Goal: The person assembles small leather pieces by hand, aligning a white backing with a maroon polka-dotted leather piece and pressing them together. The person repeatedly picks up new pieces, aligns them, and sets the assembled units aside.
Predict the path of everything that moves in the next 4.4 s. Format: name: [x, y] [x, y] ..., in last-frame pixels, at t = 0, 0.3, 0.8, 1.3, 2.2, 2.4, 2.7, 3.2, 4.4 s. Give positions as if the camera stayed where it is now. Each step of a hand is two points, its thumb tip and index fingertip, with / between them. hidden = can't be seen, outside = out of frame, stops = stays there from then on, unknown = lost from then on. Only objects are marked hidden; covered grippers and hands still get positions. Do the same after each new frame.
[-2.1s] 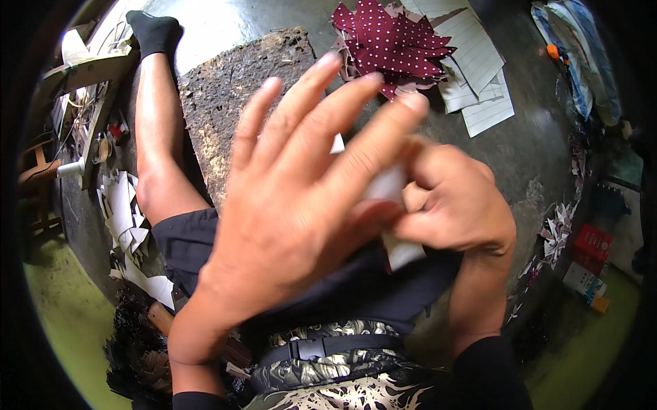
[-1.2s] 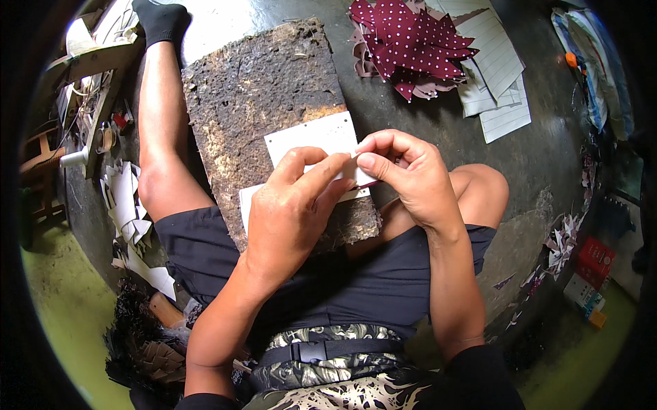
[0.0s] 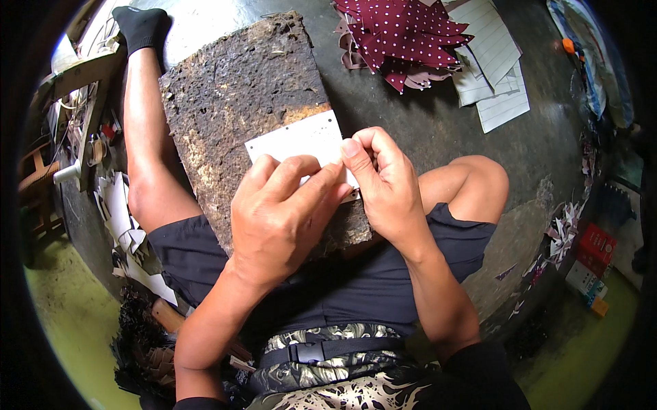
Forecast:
white-backed maroon polka-dot leather piece: [348, 178] [349, 180] [307, 240] [323, 228] [345, 217] [350, 215] [358, 212] [366, 207] hidden
left hand: [335, 190]/[339, 167] [330, 195]/[333, 170] [327, 194]/[335, 169] [328, 193]/[334, 170] [331, 191]/[335, 170] [330, 191]/[334, 170] [330, 191]/[333, 171] [338, 188]/[336, 172] [289, 211]/[289, 187]
right hand: [344, 143]/[346, 156] [349, 138]/[344, 155] [352, 135]/[348, 150] [351, 134]/[348, 147] [350, 132]/[352, 144] [351, 131]/[354, 144] [354, 130]/[359, 143] [364, 126]/[368, 137] [442, 41]/[433, 1]

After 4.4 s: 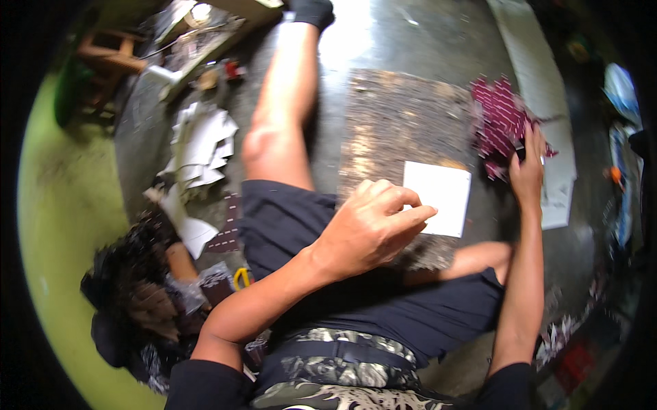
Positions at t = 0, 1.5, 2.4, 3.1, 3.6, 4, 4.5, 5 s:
white-backed maroon polka-dot leather piece: hidden [402, 248] [411, 254] [413, 252] [422, 247] [427, 244] [430, 243] [434, 244]
left hand: [407, 224]/[423, 207] [407, 232]/[416, 214] [440, 223]/[451, 208] stops
right hand: [529, 150]/[536, 119] [450, 219]/[449, 212] [458, 196]/[450, 202] [456, 196]/[448, 201] [460, 195]/[448, 200] [465, 195]/[453, 201] [457, 200]/[451, 203] [457, 196]/[450, 205]

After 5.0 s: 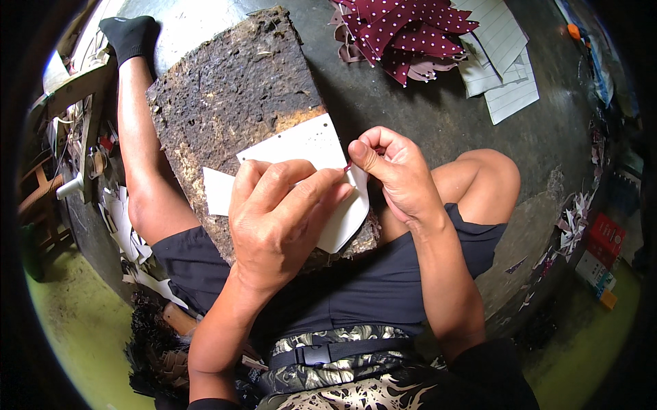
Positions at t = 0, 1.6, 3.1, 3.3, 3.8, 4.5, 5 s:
white-backed maroon polka-dot leather piece: [344, 220] [379, 179] [372, 174] [372, 174] [377, 168] [384, 144] [427, 137]
left hand: [334, 191]/[334, 173] [339, 194]/[337, 179] [328, 202]/[333, 181] [330, 202]/[334, 181] [332, 198]/[332, 179] [337, 195]/[335, 175] [345, 187]/[348, 154]
right hand: [352, 141]/[354, 152] [388, 111]/[393, 104] [349, 152]/[383, 86] [349, 150]/[383, 88] [355, 149]/[386, 92] [365, 145]/[393, 96] [416, 125]/[457, 82]

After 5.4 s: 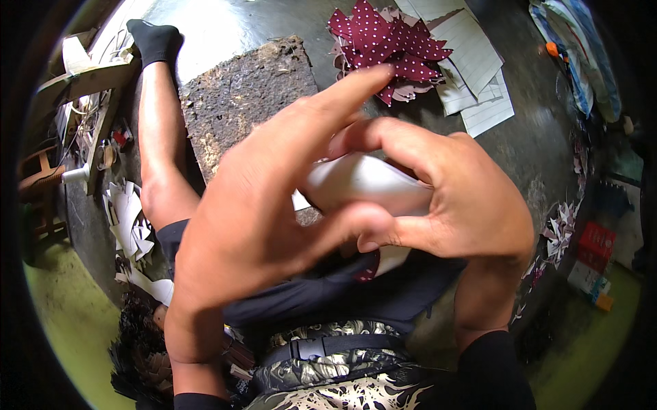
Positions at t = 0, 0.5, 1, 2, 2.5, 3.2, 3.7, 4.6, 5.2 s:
white-backed maroon polka-dot leather piece: [370, 184] [276, 183] [241, 179] [240, 199] [239, 199] [345, 174] [346, 175] [323, 221] [342, 214]
left hand: [384, 222]/[355, 84] [256, 217]/[243, 223] [320, 183]/[322, 126] [334, 180]/[335, 159] [334, 184]/[336, 162] [329, 184]/[331, 161] stops
right hand: [368, 238]/[342, 125] [347, 195]/[346, 177] [333, 166]/[334, 158] [344, 153]/[339, 157] [344, 150]/[340, 159] [344, 142]/[338, 156] [347, 141]/[342, 154] [354, 139]/[353, 150] [356, 135]/[359, 148]

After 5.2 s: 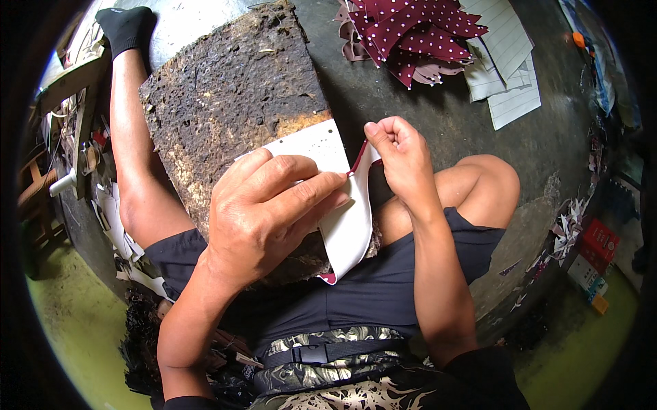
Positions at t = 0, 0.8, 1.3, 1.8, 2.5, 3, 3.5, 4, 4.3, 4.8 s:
white-backed maroon polka-dot leather piece: [349, 225] [377, 188] [483, 99] [549, 35] hidden hidden hidden hidden hidden hidden
white-backed maroon polka-dot leather piece: hidden hidden hidden hidden [101, 231] [222, 214] [218, 224] stops
left hand: [330, 199]/[337, 178] [342, 192]/[344, 176] [182, 172]/[174, 149] [132, 210]/[122, 205] [95, 234]/[97, 224] [340, 199]/[341, 176] [332, 199]/[336, 179] [324, 210]/[340, 179] [326, 209]/[340, 177] [329, 203]/[337, 177]
right hand: [366, 122]/[370, 136] [450, 114]/[409, 128] [494, 95]/[489, 83] [566, 35]/[572, 21] [412, 99]/[417, 61] [357, 179]/[354, 167] [356, 158]/[351, 159] [351, 154]/[348, 162] stops

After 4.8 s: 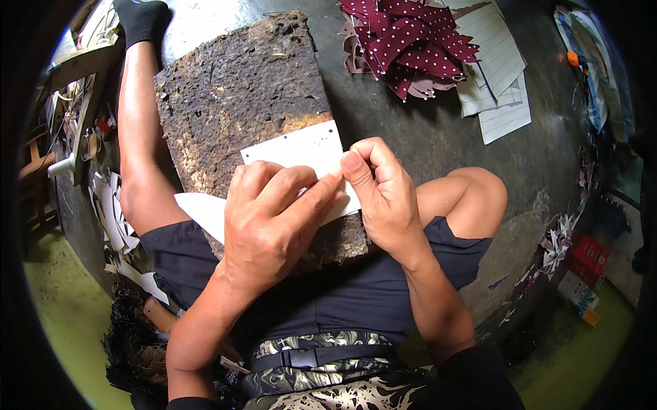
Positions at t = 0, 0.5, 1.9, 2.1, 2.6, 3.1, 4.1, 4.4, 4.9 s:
white-backed maroon polka-dot leather piece: [216, 214] [216, 207] [332, 220] [336, 220] [357, 204] [353, 213] [360, 206] [361, 201] [365, 195]
right hand: [346, 154]/[345, 165] [351, 148]/[343, 165] [348, 133]/[349, 151] [347, 132]/[351, 147] [408, 152]/[409, 128] [352, 158]/[399, 112] [351, 164]/[390, 115] [353, 161]/[388, 120] [352, 160]/[383, 127]

